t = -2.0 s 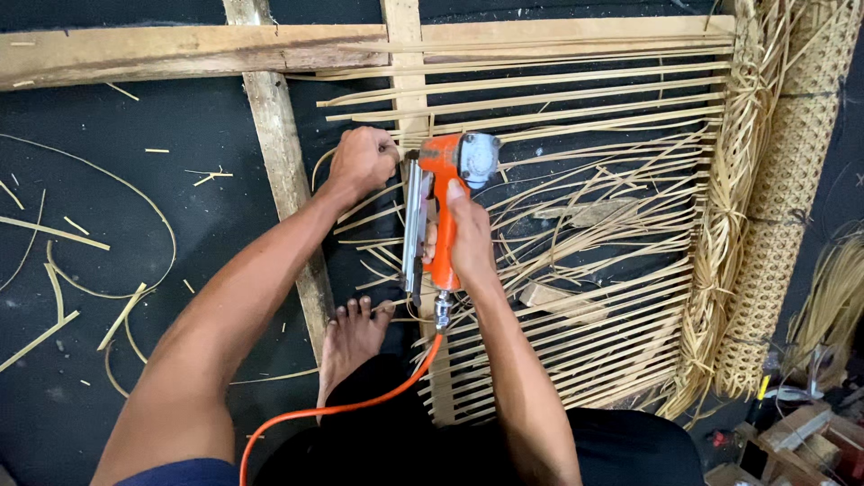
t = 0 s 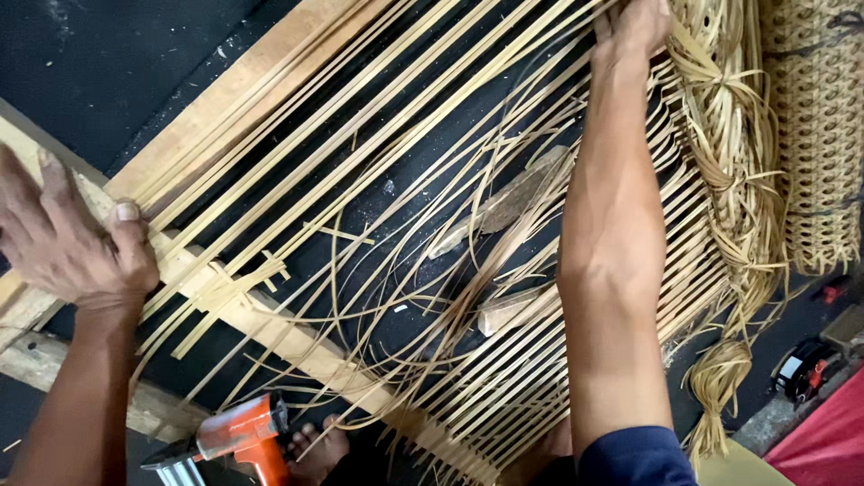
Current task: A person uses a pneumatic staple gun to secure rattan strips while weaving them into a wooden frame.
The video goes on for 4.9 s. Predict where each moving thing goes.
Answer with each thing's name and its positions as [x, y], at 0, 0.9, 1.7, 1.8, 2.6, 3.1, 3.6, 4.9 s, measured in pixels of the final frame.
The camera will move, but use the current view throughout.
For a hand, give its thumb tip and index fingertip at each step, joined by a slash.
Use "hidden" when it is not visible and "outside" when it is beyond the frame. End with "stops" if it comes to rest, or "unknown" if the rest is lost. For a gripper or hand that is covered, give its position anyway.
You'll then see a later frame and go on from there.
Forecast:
orange pneumatic staple gun: [246, 446] [246, 446] [246, 446] [246, 446] [246, 446] [246, 446] [246, 446] [278, 474]
small woven rattan spacer: [236, 286] [236, 286] [254, 273] [251, 287] [255, 283] [256, 294] [255, 288] [256, 284]
long rattan strip: [466, 142] [417, 302] [348, 252] [337, 262] [351, 239] [346, 254] [345, 250] [368, 232]
left hand: [118, 208]/[43, 149] [318, 404]/[327, 378] [120, 383]/[142, 376] [128, 380]/[149, 372] [216, 346]/[227, 343] [214, 349]/[225, 342] [212, 350]/[223, 346] [208, 344]/[220, 337]
right hand: outside [292, 389]/[284, 382] [223, 316]/[279, 277] [213, 325]/[255, 304] [222, 320]/[251, 296] [218, 335]/[244, 305] [218, 337]/[243, 298] outside

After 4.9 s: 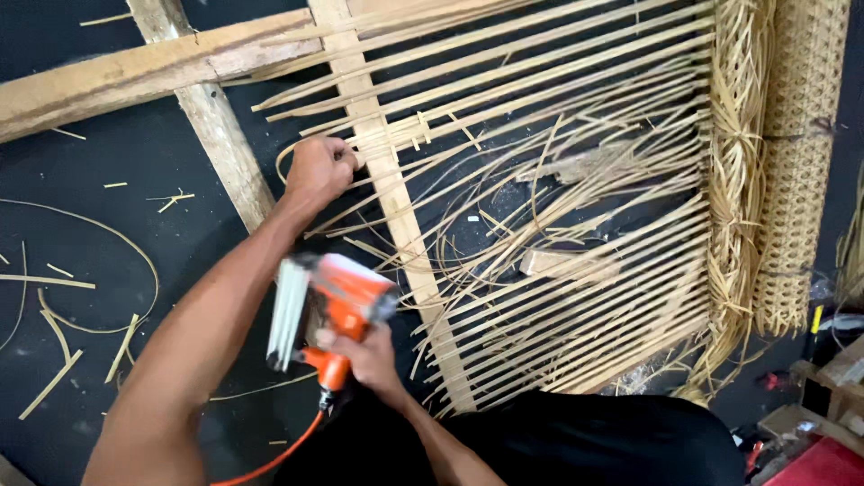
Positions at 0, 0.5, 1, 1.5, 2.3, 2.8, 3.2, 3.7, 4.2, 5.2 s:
orange pneumatic staple gun: [337, 313] [427, 203] [406, 182] [403, 180] [413, 168] [413, 165] [413, 165] [409, 166] [400, 183] [399, 179]
right hand: [322, 335]/[331, 313] [440, 189]/[425, 238] [408, 154]/[403, 199] [405, 160]/[401, 201] [414, 163]/[415, 185] [409, 158]/[416, 185] [411, 158]/[413, 178] [401, 158]/[406, 182] [395, 162]/[399, 212] [390, 163]/[392, 193]

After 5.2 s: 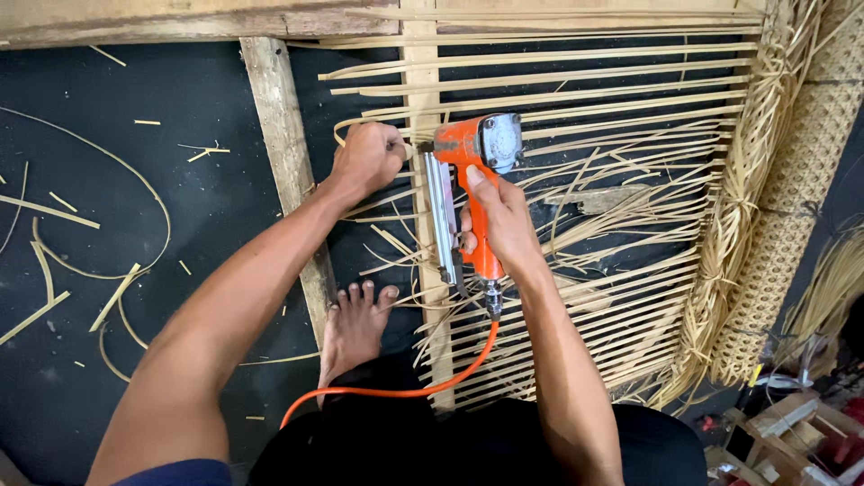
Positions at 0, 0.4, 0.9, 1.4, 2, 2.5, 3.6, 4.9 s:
orange pneumatic staple gun: [470, 185] [469, 187] [474, 199] [470, 201] [454, 205] [318, 292] [328, 296] [328, 296]
small woven rattan spacer: hidden hidden hidden hidden [425, 135] [425, 135] [426, 137] [372, 276]
long rattan strip: [574, 115] [573, 126] [570, 126] [570, 125] [567, 130] [594, 132] stops
left hand: [398, 150]/[404, 158] [400, 151]/[404, 158] [399, 148]/[401, 157] [401, 146]/[401, 156] [400, 151]/[399, 160] [453, 124]/[461, 103] [424, 186]/[427, 132] [483, 470]/[484, 422]
right hand: [468, 168]/[455, 196] [468, 174]/[456, 202] [483, 180]/[465, 228] [476, 186]/[460, 233] [450, 197]/[443, 235] [324, 308]/[312, 304] [460, 141]/[472, 138] [441, 303]/[431, 296]

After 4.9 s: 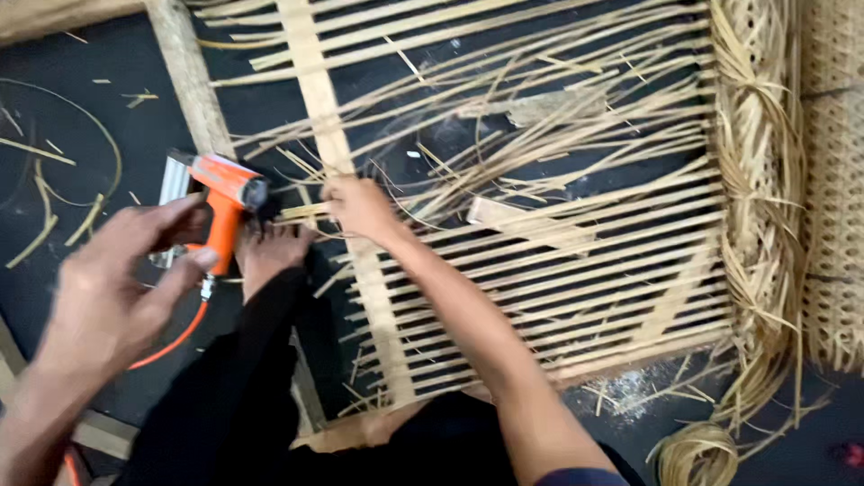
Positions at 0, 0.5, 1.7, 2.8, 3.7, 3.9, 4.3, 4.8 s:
small woven rattan spacer: [308, 212] [329, 227] [329, 227] hidden hidden hidden hidden [340, 82]
long rattan strip: hidden hidden [513, 78] [489, 30] [458, 26] [461, 26] [451, 26] [437, 14]
left hand: [205, 260]/[196, 201] [262, 212]/[273, 180] [218, 173]/[223, 153] [368, 87]/[381, 88] [293, 87]/[299, 97] [295, 84]/[302, 93] stops
right hand: [331, 205]/[323, 199] [593, 32]/[602, 25] outside [360, 119]/[351, 115] [313, 208]/[320, 212] [307, 205]/[313, 212] [345, 151]/[331, 137] [311, 46]/[303, 43]

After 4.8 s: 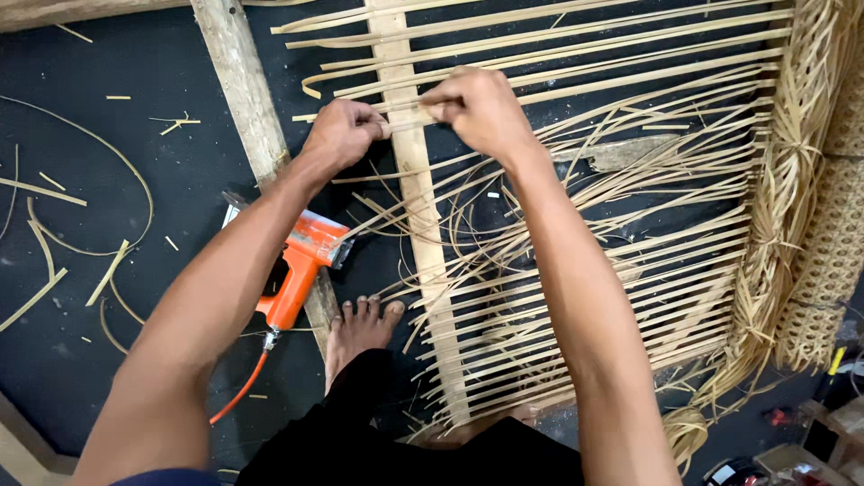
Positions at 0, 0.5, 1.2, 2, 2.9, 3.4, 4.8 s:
small woven rattan spacer: [416, 116] [400, 115] [395, 116] [395, 119] [401, 120] [397, 120] [407, 114]
long rattan strip: [578, 89] [566, 89] [567, 86] [562, 87] [558, 88] [560, 87] [565, 91]
right hand: [430, 108]/[418, 101] [422, 103]/[403, 107] [419, 101]/[404, 87] [415, 96]/[400, 84] [415, 102]/[405, 93] [416, 96]/[399, 89] [440, 103]/[420, 81]

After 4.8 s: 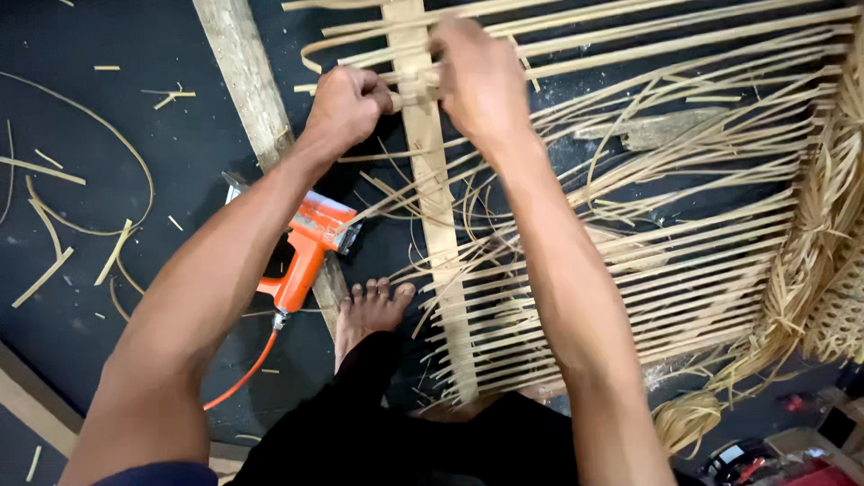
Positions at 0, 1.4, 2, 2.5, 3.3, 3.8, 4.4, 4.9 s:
orange pneumatic staple gun: [306, 243] [446, 304] [445, 156] [442, 150] [444, 170] [437, 169] [430, 170] [311, 318]
small woven rattan spacer: [423, 85] [407, 297] stops
long rattan strip: [605, 58] [606, 57] [611, 50] [606, 51] [611, 52] [611, 50] [608, 50] [614, 41]
left hand: [383, 103]/[389, 109] [374, 99]/[385, 110] [372, 107]/[381, 111] [367, 107]/[383, 112] [379, 105]/[387, 107] [373, 106]/[380, 110] [374, 108]/[384, 109] [421, 87]/[396, 87]
right hand: [460, 73]/[438, 47] [434, 332]/[424, 333] [428, 185]/[431, 197] [420, 176]/[426, 201] [421, 200]/[434, 218] [416, 183]/[422, 210] [402, 184]/[413, 202] [293, 337]/[292, 327]

